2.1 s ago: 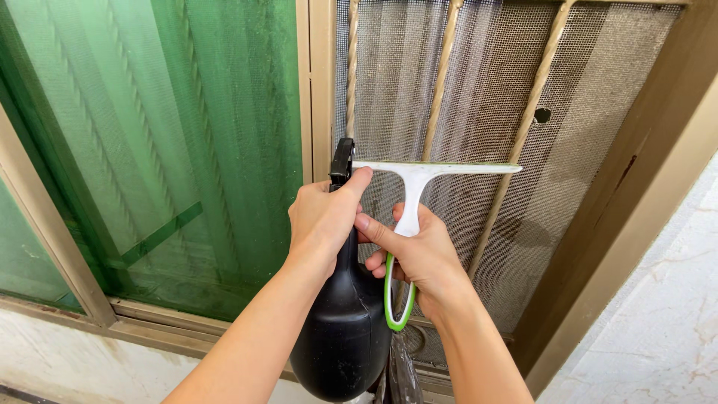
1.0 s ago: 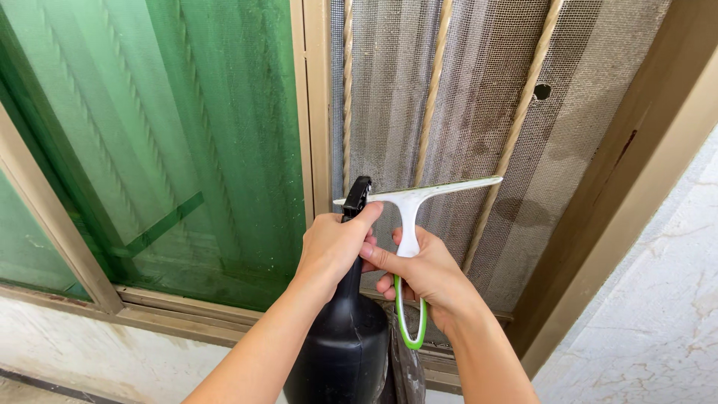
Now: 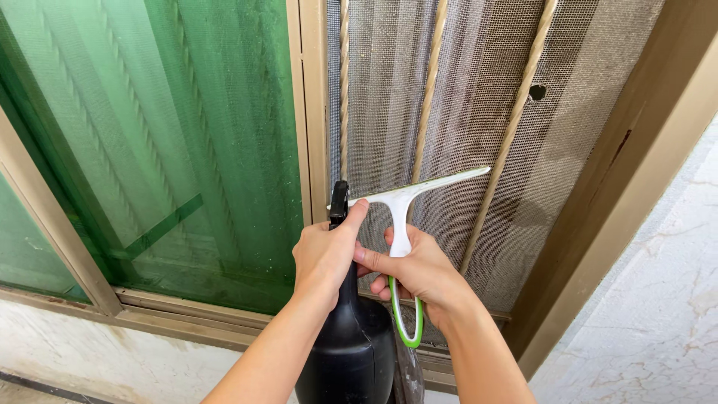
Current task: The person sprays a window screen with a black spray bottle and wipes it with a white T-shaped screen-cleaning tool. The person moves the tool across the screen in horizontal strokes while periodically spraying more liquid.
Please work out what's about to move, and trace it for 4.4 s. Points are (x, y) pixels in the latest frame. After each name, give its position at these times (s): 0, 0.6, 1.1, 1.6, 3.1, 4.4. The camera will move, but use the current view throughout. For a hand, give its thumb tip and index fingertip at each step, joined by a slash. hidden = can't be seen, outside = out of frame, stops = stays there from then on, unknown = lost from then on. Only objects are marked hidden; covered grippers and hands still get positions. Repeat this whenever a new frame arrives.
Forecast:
black spray bottle: (346, 331) (381, 330) (394, 328) (397, 328) (439, 281) (393, 346)
white and green T-shaped screen cleaner: (401, 237) (458, 245) (478, 250) (473, 247) (535, 217) (473, 285)
left hand: (364, 204)/(354, 244) (429, 214)/(410, 250) (456, 214)/(431, 253) (445, 206)/(422, 248) (512, 159)/(481, 199) (469, 243)/(442, 264)
right hand: (359, 251)/(384, 243) (411, 256)/(428, 254) (431, 254)/(454, 253) (427, 254)/(455, 253) (478, 219)/(507, 222) (432, 283)/(447, 285)

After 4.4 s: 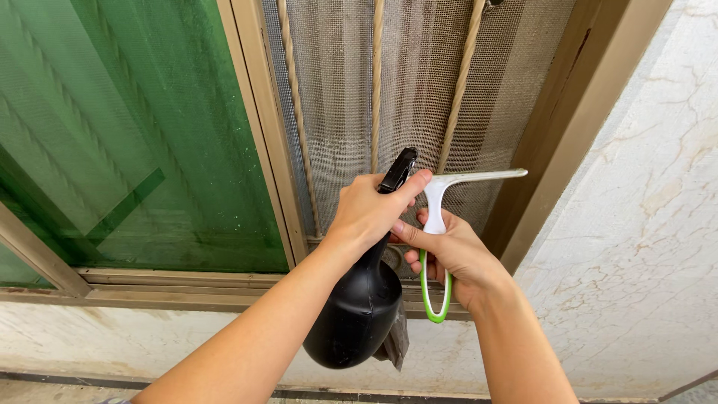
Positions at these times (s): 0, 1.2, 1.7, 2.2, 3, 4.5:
black spray bottle: (359, 287) (318, 304) (313, 304) (315, 302) (323, 314) (299, 347)
white and green T-shaped screen cleaner: (435, 220) (374, 221) (368, 225) (375, 228) (398, 243) (355, 267)
left hand: (428, 176)/(405, 204) (349, 178)/(338, 216) (342, 186)/(335, 211) (360, 195)/(350, 215) (397, 211)/(375, 235) (336, 224)/(319, 253)
right hand: (395, 222)/(411, 223) (339, 232)/(354, 222) (333, 237)/(349, 227) (340, 240)/(356, 231) (367, 246)/(379, 246) (328, 274)/(341, 270)

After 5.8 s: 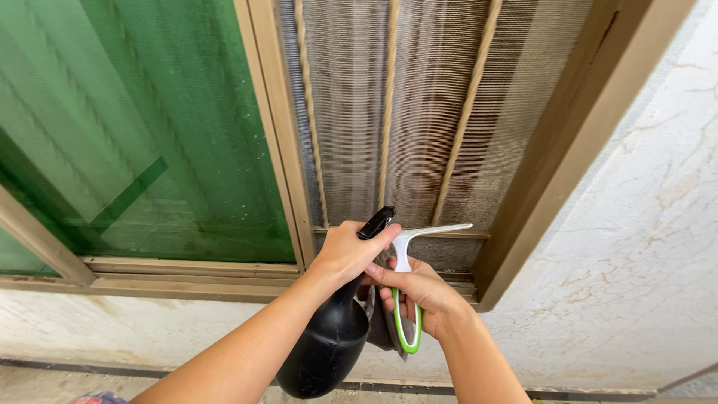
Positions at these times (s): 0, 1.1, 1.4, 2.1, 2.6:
black spray bottle: (333, 323) (372, 292) (373, 287) (360, 254) (327, 262)
white and green T-shaped screen cleaner: (403, 265) (445, 253) (441, 241) (454, 187) (471, 189)
left hand: (397, 229)/(387, 248) (454, 218)/(435, 237) (440, 201)/(418, 228) (387, 170)/(382, 178) (361, 220)/(356, 196)
right hand: (368, 265)/(387, 269) (411, 248)/(430, 253) (407, 240)/(428, 245) (448, 168)/(431, 192) (461, 175)/(444, 194)

